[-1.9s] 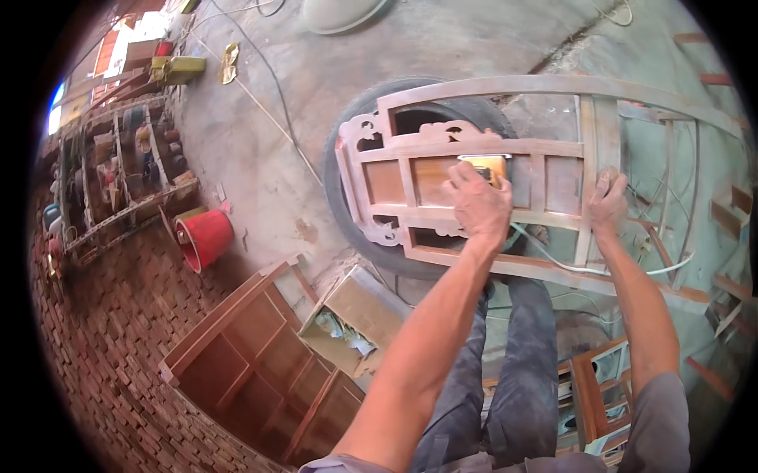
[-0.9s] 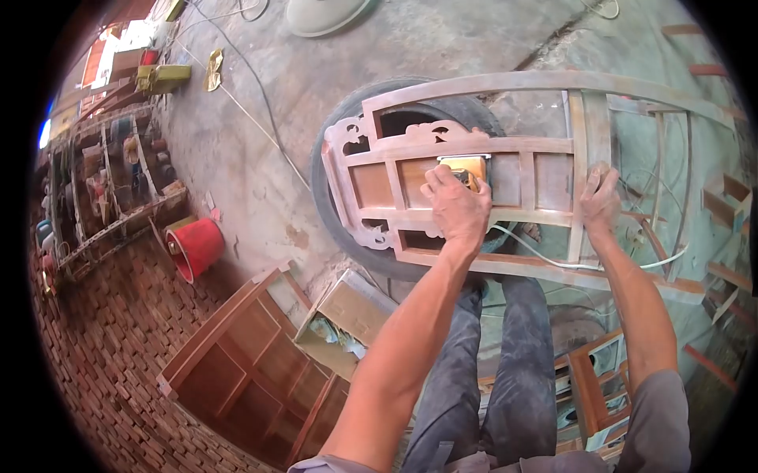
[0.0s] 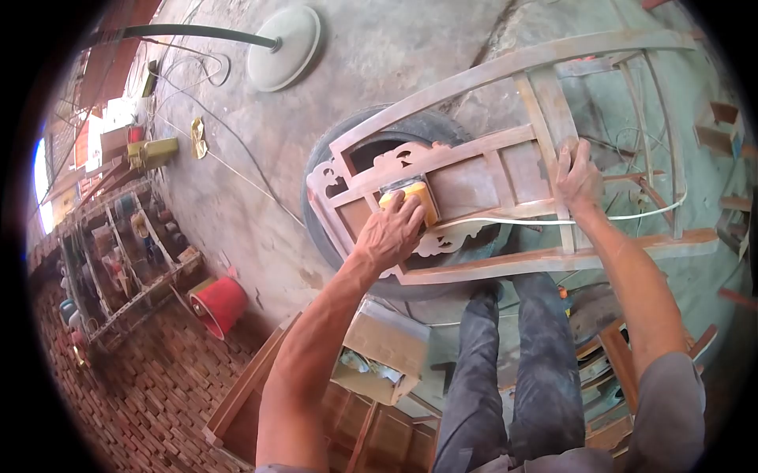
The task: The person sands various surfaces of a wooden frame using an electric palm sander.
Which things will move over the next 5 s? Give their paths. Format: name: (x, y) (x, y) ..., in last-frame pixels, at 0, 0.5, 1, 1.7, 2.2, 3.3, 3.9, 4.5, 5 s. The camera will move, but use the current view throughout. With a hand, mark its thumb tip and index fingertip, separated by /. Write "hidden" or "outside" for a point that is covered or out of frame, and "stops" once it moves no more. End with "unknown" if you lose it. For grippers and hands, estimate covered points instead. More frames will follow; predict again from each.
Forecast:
yellow electric palm sander: (409, 201) (416, 200) (425, 197) (454, 190) (462, 188) (444, 196) (471, 185) (421, 205) (442, 194)
left hand: (419, 230)/(417, 214) (424, 231)/(425, 214) (434, 230)/(432, 209) (461, 217)/(463, 198) (469, 217)/(469, 196) (448, 222)/(447, 203) (478, 213)/(481, 191) (423, 234)/(424, 211) (453, 220)/(453, 205)

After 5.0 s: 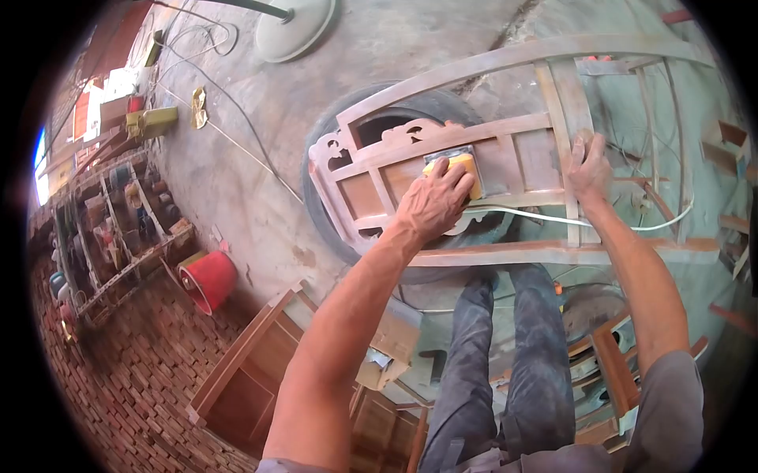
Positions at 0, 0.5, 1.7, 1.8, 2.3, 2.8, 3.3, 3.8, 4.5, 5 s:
yellow electric palm sander: (454, 173) (376, 246) (409, 212) (415, 213) (442, 207) (430, 207) (396, 214) (399, 212) (412, 210) (389, 216)
left hand: (463, 201)/(464, 185) (371, 254)/(360, 268) (543, 242)/(510, 220) (569, 257)/(564, 245) (550, 246)/(561, 245) (555, 286)/(564, 282) (528, 286)/(540, 287) (538, 284)/(546, 285) (543, 301)/(548, 297) (528, 297)/(533, 292)
right hand: (577, 138)/(589, 140) (578, 140)/(598, 121) (410, 228)/(427, 175) (416, 227)/(422, 174) (467, 212)/(425, 187) (449, 211)/(410, 190) (409, 218)/(373, 199) (413, 216)/(376, 196) (424, 212)/(390, 193) (399, 221)/(365, 199)

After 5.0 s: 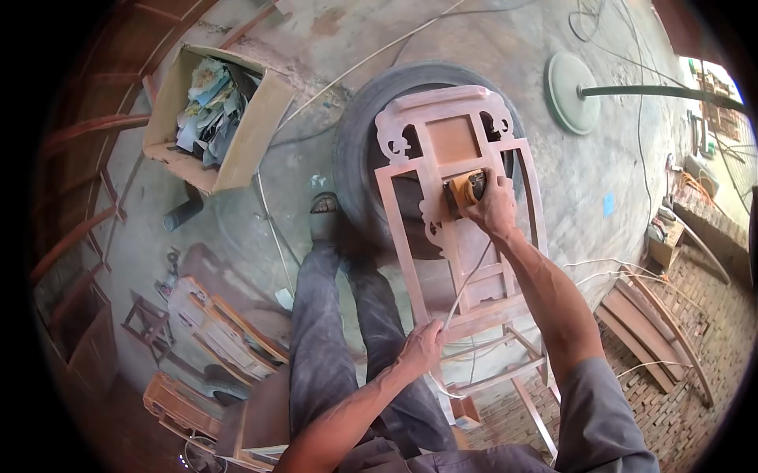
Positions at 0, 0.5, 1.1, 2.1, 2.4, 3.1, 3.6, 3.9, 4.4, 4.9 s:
yellow electric palm sander: (467, 192) (471, 208) (465, 191) (468, 200) (470, 207) (472, 214) (476, 225) (472, 214) (469, 200) (477, 236)
left hand: (446, 333)/(440, 331) (441, 339)/(436, 338) (437, 334)/(431, 333) (435, 336)/(432, 333) (437, 340)/(435, 335) (434, 345)/(428, 346) (432, 349)/(426, 348) (434, 346)/(430, 346) (437, 339)/(434, 337) (426, 352)/(421, 353)
right hand: (464, 203)/(483, 172) (470, 221)/(488, 187) (465, 201)/(485, 174) (467, 208)/(486, 178) (471, 217)/(488, 185) (473, 224)/(492, 198) (473, 237)/(494, 212) (471, 225)/(493, 199) (473, 211)/(490, 183) (475, 251)/(496, 226)

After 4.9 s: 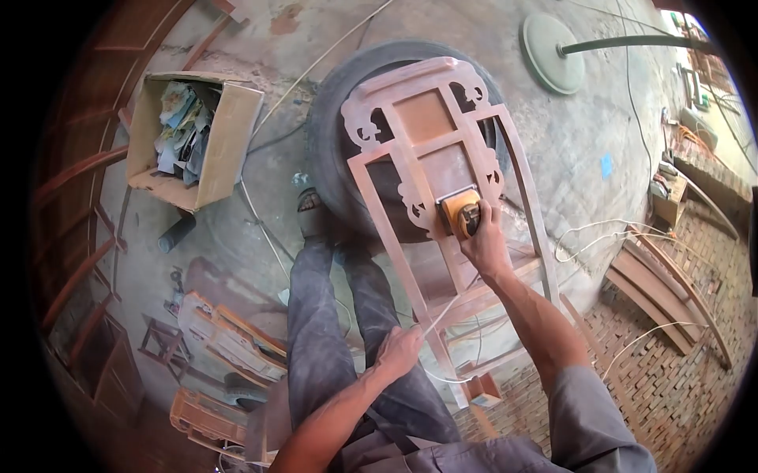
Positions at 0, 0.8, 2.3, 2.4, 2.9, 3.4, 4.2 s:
yellow electric palm sander: (461, 213) (450, 178) (410, 96) (413, 98) (413, 101) stops
left hand: (422, 339)/(417, 340) (429, 322)/(423, 320) (409, 265)/(411, 268) (409, 268)/(409, 273) (401, 268)/(398, 272) stops
right hand: (461, 230)/(480, 200) (452, 190)/(472, 158) (412, 110)/(427, 79) (414, 117)/(428, 84) (414, 116)/(430, 85) (418, 123)/(433, 89) (422, 118)/(437, 85)

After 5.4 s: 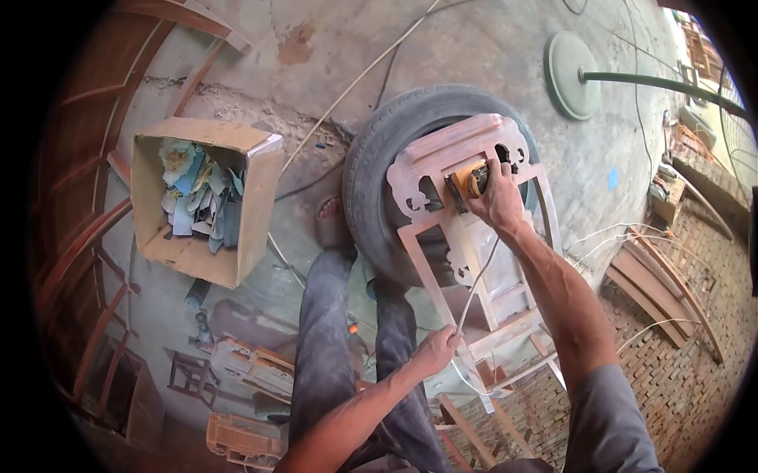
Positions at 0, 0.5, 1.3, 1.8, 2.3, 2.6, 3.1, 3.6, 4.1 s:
left hand: (461, 337)/(453, 339) (457, 339)/(450, 339) (457, 335)/(449, 337) (455, 334)/(448, 338) (452, 336)/(448, 338) (452, 331)/(449, 335) (449, 329)/(446, 333) (447, 331)/(445, 334) (455, 326)/(449, 330)

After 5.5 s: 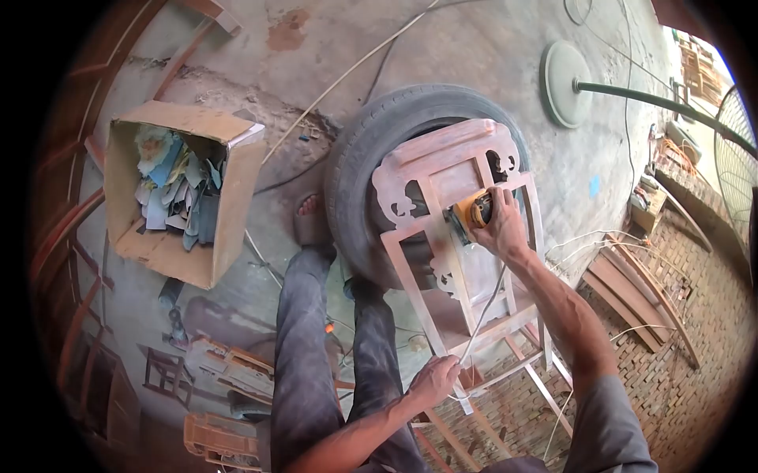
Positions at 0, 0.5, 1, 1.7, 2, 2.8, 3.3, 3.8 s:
yellow electric palm sander: (471, 212) (467, 209) (465, 205) (463, 206) (461, 202) (459, 198) (463, 197) (487, 145)
left hand: (459, 368)/(456, 366) (462, 363)/(458, 361) (460, 357)/(456, 357) (455, 355)/(452, 353) (456, 353)/(453, 352) (452, 350)/(445, 352) (443, 344)/(439, 344) (332, 339)/(331, 327)
right hand: (474, 227)/(488, 193) (472, 217)/(484, 188) (472, 214)/(483, 179) (467, 214)/(478, 182) (465, 211)/(476, 179) (463, 207)/(478, 176) (466, 205)/(481, 170) (486, 153)/(512, 129)

